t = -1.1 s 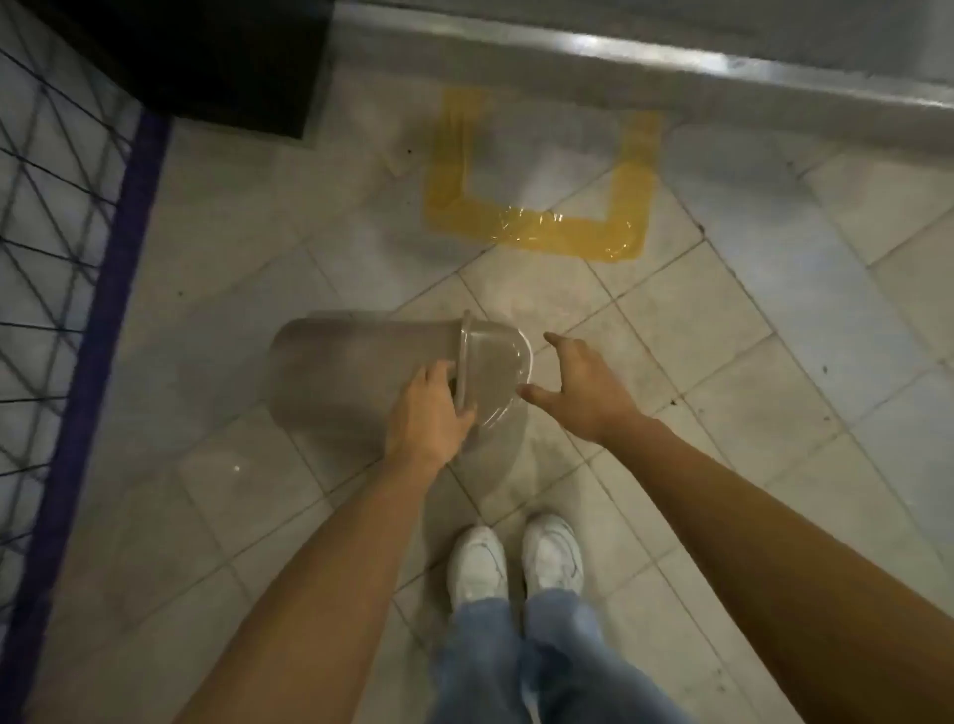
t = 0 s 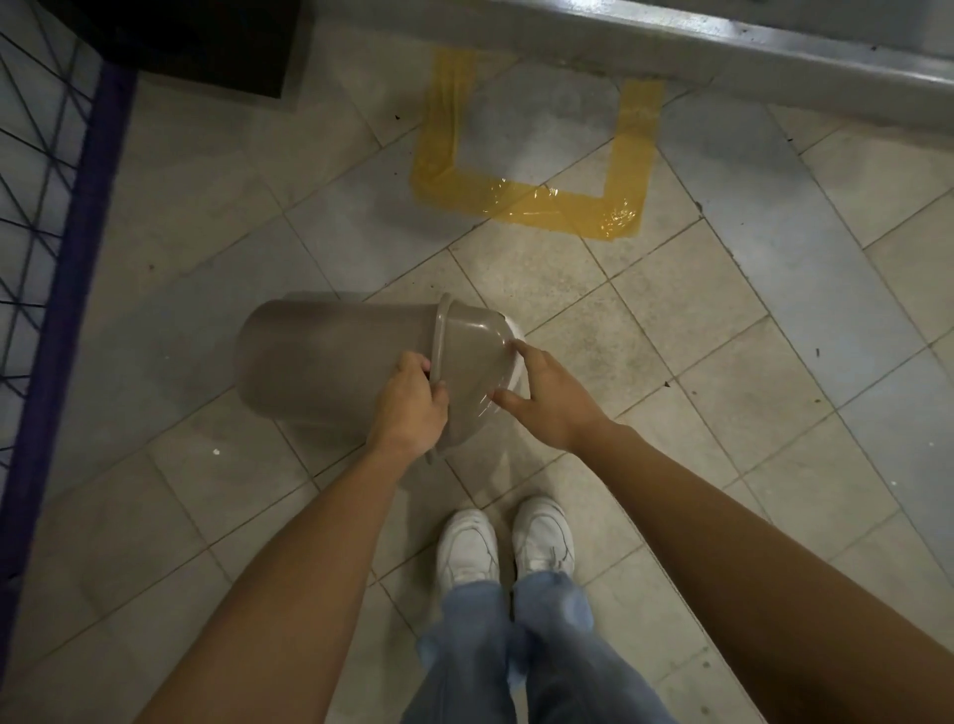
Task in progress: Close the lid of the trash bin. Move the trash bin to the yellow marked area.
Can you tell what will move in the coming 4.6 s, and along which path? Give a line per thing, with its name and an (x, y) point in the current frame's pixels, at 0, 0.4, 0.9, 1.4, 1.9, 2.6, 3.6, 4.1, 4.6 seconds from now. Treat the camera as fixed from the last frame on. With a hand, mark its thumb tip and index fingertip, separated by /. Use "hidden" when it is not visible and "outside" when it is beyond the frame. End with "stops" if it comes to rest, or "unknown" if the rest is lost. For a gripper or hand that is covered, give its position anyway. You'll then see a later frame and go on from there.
brown trash bin with white swing lid: (385, 366) (424, 405) (502, 440) (459, 444) (461, 431) (456, 433) (497, 339) (549, 260) (568, 211)
left hand: (440, 377)/(429, 371) (420, 397)/(413, 359) (410, 431)/(411, 404) (349, 452)/(351, 420) (356, 447)/(355, 413) (373, 483)/(348, 422) (460, 427)/(387, 316) (503, 331)/(458, 215) (520, 294)/(467, 162)
right hand: (486, 388)/(514, 336) (499, 392)/(537, 342) (597, 407)/(618, 403) (575, 440)/(565, 413) (574, 442)/(566, 408) (521, 513)/(550, 417) (516, 436)/(577, 320) (560, 345)/(619, 236) (577, 299)/(659, 183)

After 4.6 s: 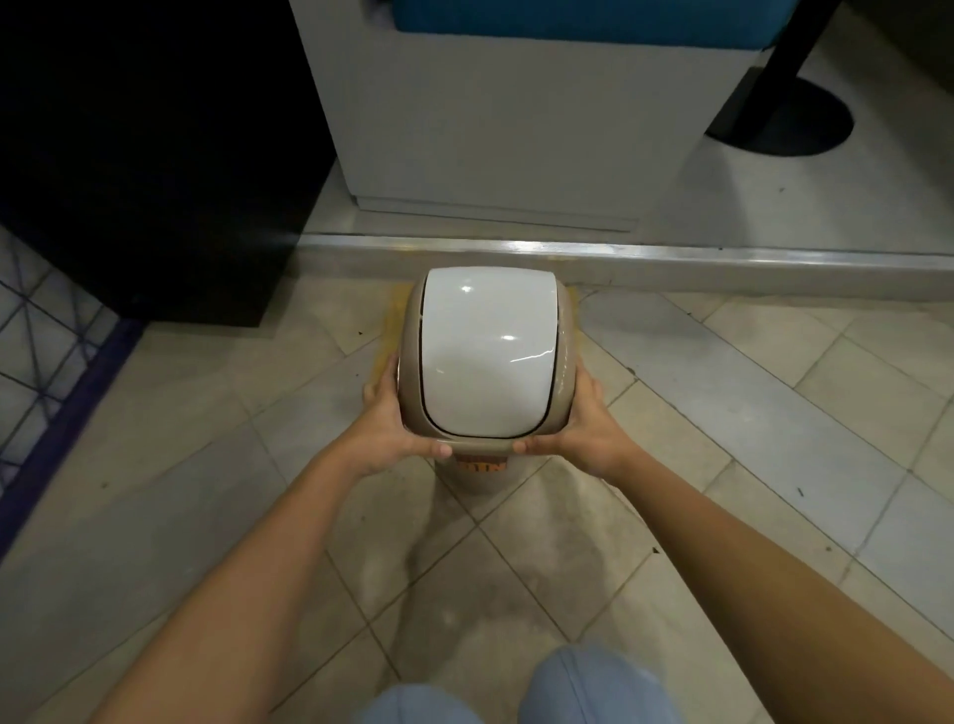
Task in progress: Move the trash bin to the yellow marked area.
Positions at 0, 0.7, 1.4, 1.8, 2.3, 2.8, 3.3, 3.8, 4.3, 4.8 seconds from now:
brown trash bin with white swing lid: (486, 373) (481, 362) (481, 326) (484, 300) (489, 275) (492, 246) (488, 230) (480, 224) (482, 217) (481, 216)
left hand: (455, 454)/(398, 347) (447, 436)/(400, 329) (448, 390)/(401, 296) (451, 362)/(410, 275) (457, 329)/(421, 251) (466, 296)/(433, 238) (459, 277)/(431, 220) (453, 268)/(423, 212) (452, 257)/(425, 201) (455, 252)/(422, 199)
right hand: (509, 452)/(563, 344) (504, 436)/(555, 339) (503, 391)/(538, 314) (506, 363)/(537, 291) (504, 332)/(541, 265) (508, 293)/(548, 231) (502, 273)/(540, 219) (497, 264)/(532, 211) stops

